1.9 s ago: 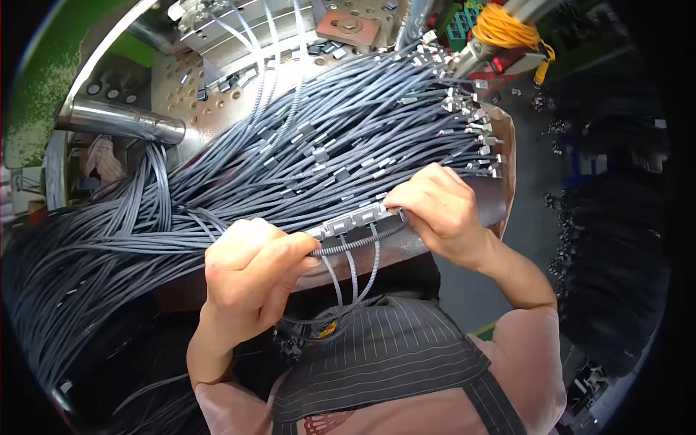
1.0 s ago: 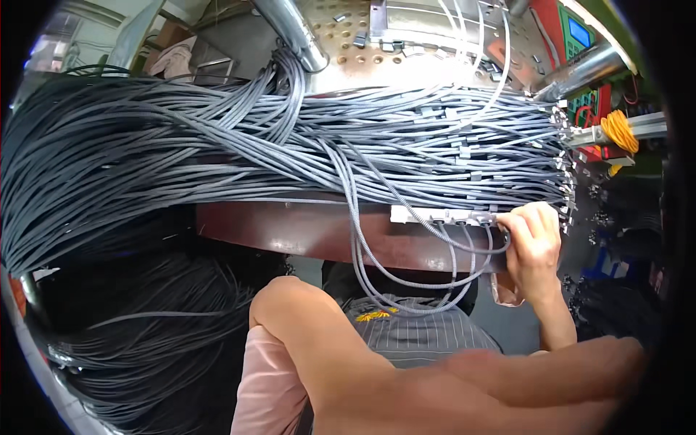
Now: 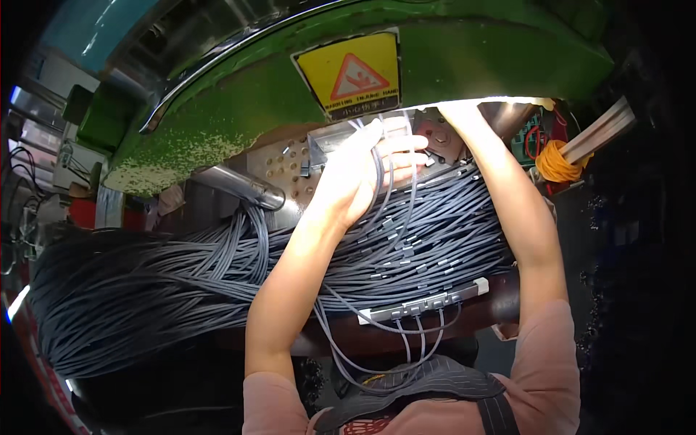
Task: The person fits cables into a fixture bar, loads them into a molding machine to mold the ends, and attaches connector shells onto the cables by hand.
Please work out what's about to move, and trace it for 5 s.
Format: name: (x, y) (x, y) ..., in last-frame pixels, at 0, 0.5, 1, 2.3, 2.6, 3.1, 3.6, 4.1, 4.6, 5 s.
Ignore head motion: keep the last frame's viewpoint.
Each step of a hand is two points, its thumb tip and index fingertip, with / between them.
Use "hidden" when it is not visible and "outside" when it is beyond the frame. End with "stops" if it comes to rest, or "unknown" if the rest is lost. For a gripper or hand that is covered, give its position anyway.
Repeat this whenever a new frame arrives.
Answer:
metal fixture bar: (424, 303) (424, 303) (424, 303) (424, 303) (424, 303) (424, 303) (408, 304) (410, 312) (405, 312) (385, 85)
metal fixture bar: hidden (395, 182) (495, 200) (474, 312) stops
bunch of braided USB cables: (389, 174) (363, 283) (357, 319) (213, 172) hidden hidden hidden hidden hidden hidden
bunch of braided USB cables: (405, 353) (405, 353) (405, 353) (405, 353) (393, 350) (384, 353) (389, 355) (405, 342) (399, 352) (383, 190)
black plastic sprue: hidden (383, 183) (418, 217) (423, 159) (401, 152) (569, 262) hidden hidden hidden hidden
left hand: (378, 122)/(406, 126) (374, 295)/(387, 314) (366, 333)/(378, 342) (207, 160)/(189, 154) (396, 363)/(401, 331) (361, 309)/(366, 279) (365, 345)/(373, 311) (381, 329)/(390, 300) (378, 349)/(372, 341) (412, 204)/(405, 210)
right hand: (413, 69)/(418, 61) (429, 177)/(421, 143) (517, 251)/(514, 213) (445, 185)/(439, 168) (411, 166)/(418, 155) (564, 274)/(563, 272) (464, 292)/(449, 280) (436, 314)/(431, 306) (445, 304)/(440, 295) (428, 99)/(420, 80)

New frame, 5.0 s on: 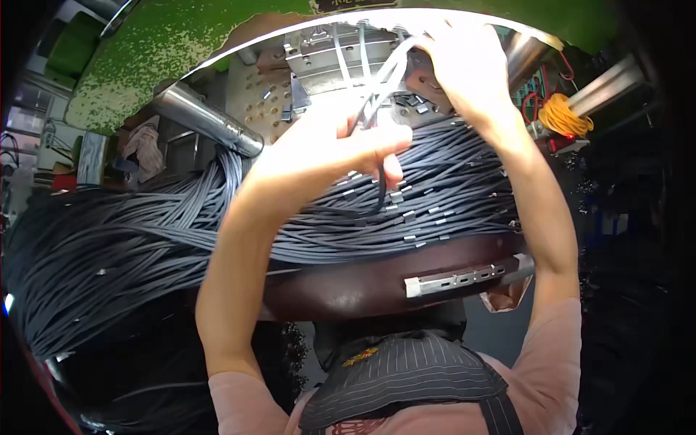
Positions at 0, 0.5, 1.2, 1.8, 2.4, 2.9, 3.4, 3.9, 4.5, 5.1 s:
metal fixture bar: (375, 22) hidden hidden hidden hidden hidden hidden hidden (347, 37) hidden
bunch of braided USB cables: (372, 114) (360, 97) (371, 107) (360, 110) (371, 108) (360, 102) (363, 110) (359, 103) (349, 132) (349, 132)
left hand: (405, 139)/(396, 151) (334, 37)/(374, 70) (326, 74)/(336, 45) (332, 73)/(334, 53) (342, 98)/(355, 49) (326, 72)/(341, 43) (329, 79)/(343, 46) (335, 71)/(337, 60) (298, 295)/(305, 289) (304, 292)/(306, 289)
right hand: (422, 40)/(414, 21) (403, 15)/(399, 9) (404, 60)/(395, 51) (385, 60)/(363, 48) (394, 72)/(374, 51) (383, 54)/(371, 41) (376, 70)/(361, 42) (378, 58)/(363, 43) (490, 276)/(505, 259) (497, 271)/(508, 255)

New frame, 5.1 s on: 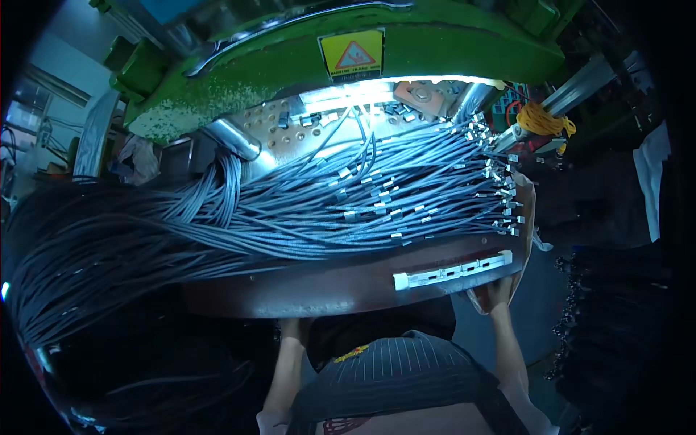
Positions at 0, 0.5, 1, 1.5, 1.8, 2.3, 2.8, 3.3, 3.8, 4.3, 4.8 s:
metal fixture bar: (455, 272) (426, 275) (427, 265) (426, 271) (431, 269) (434, 261) (427, 263) stops
bunch of braided USB cables: hidden hidden (351, 230) (353, 212) (401, 214) (403, 259) (377, 315) (362, 307) (367, 304) (359, 300) (367, 315)
left hand: (295, 297)/(297, 294) (410, 177)/(403, 166) (357, 251)/(364, 227) (352, 217)/(353, 215) (408, 215)/(393, 214) (405, 268)/(412, 274) (373, 326)/(388, 325) (362, 313)/(366, 332) (367, 311)/(379, 324) (368, 307)/(377, 315) (378, 321)/(383, 348)
right hand: (484, 273)/(494, 258) (458, 275)/(453, 256) (457, 270)/(455, 248) (457, 274)/(455, 253) (453, 275)/(452, 254) (448, 269)/(442, 250) (429, 275)/(420, 265) (410, 277)/(401, 268) (408, 284)/(404, 273) (400, 276)/(401, 260) (433, 275)/(424, 263)

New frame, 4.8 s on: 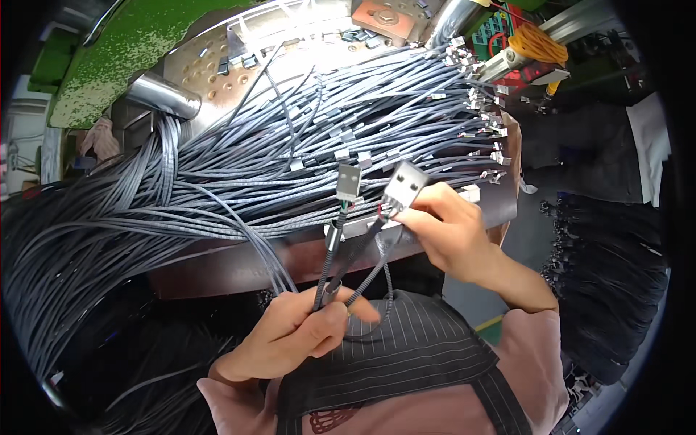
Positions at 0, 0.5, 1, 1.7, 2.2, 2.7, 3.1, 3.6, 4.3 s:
metal fixture bar: (400, 213) (401, 214) (401, 210) (401, 212) (401, 215) (395, 214) (404, 215) (407, 214) (411, 224)
bunch of braided USB cables: (335, 288) (360, 270) (363, 266) (406, 275) (394, 270) (388, 265) (403, 264) (423, 262) (437, 266)
left hand: (347, 299)/(361, 324) (361, 271)/(368, 295) (358, 271)/(366, 287) (391, 302)/(396, 294) (374, 292)/(385, 287) (373, 290)/(385, 287) (379, 293)/(387, 289) (406, 299)/(403, 282) (384, 274)/(390, 262)
right hand: (416, 226)/(403, 213) (403, 224)/(396, 219) (401, 224)/(397, 214) (426, 215)/(426, 208) (434, 228)/(432, 218) (433, 232)/(424, 215) (432, 215)/(417, 195) (455, 210)/(448, 203) (440, 222)/(441, 216)

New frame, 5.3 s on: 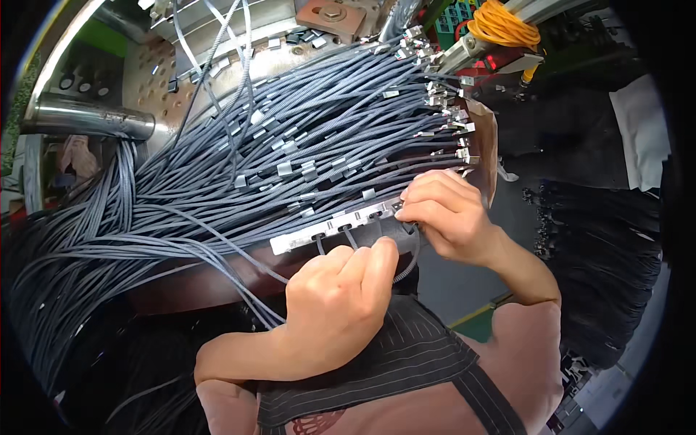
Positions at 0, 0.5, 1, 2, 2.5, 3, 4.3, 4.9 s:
metal fixture bar: outside outside outside (230, 15) (497, 188) (449, 216) (441, 230) (441, 230)
metal fixture bar: (348, 222) (348, 233) (343, 229) (358, 228) (358, 228) (358, 228) (229, 24) hidden
bunch of braided USB cables: (215, 71) (215, 71) (215, 71) (227, 101) (249, 259) (60, 280) hidden hidden
bunch of braided USB cables: (370, 252) (373, 270) (336, 297) (339, 306) (339, 306) (339, 306) (327, 134) (253, 59)
left hand: (363, 274)/(380, 251) (386, 317)/(393, 267) (272, 299)/(253, 258) (230, 91)/(275, 115) (248, 285)/(280, 286) (41, 280)/(45, 239) (352, 191)/(352, 158) outside/(239, 8)
right hand: (416, 214)/(409, 213) (421, 228)/(415, 224) (405, 228)/(404, 211) (278, 6)/(289, 10) (551, 215)/(541, 188) (507, 187)/(504, 182) (336, 21)/outside outside

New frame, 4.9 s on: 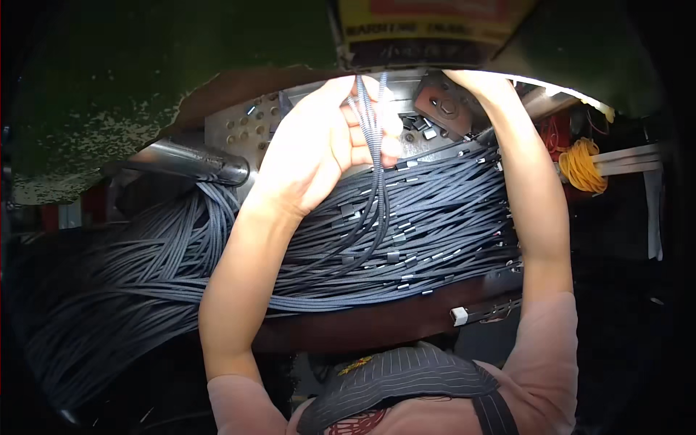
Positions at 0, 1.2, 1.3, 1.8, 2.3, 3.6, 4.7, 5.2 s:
bunch of braided USB cables: (375, 141) (388, 149) (386, 153) (387, 154) (386, 154) (391, 197) stops
bunch of braided USB cables: hidden hidden hidden hidden hidden hidden (338, 300) (411, 299)
left hand: (346, 65)/(388, 98) (346, 90)/(342, 64) (342, 89)/(338, 58) (355, 95)/(352, 57) (346, 92)/(352, 55) (293, 316)/(296, 308) (349, 312)/(346, 308) (413, 324)/(405, 318)
right hand: (427, 25)/(424, 18) (374, 87)/(369, 65) (373, 85)/(363, 62) (376, 90)/(371, 63) (375, 81)/(364, 45) (495, 278)/(502, 268) (461, 286)/(486, 261) (453, 227)/(440, 211)

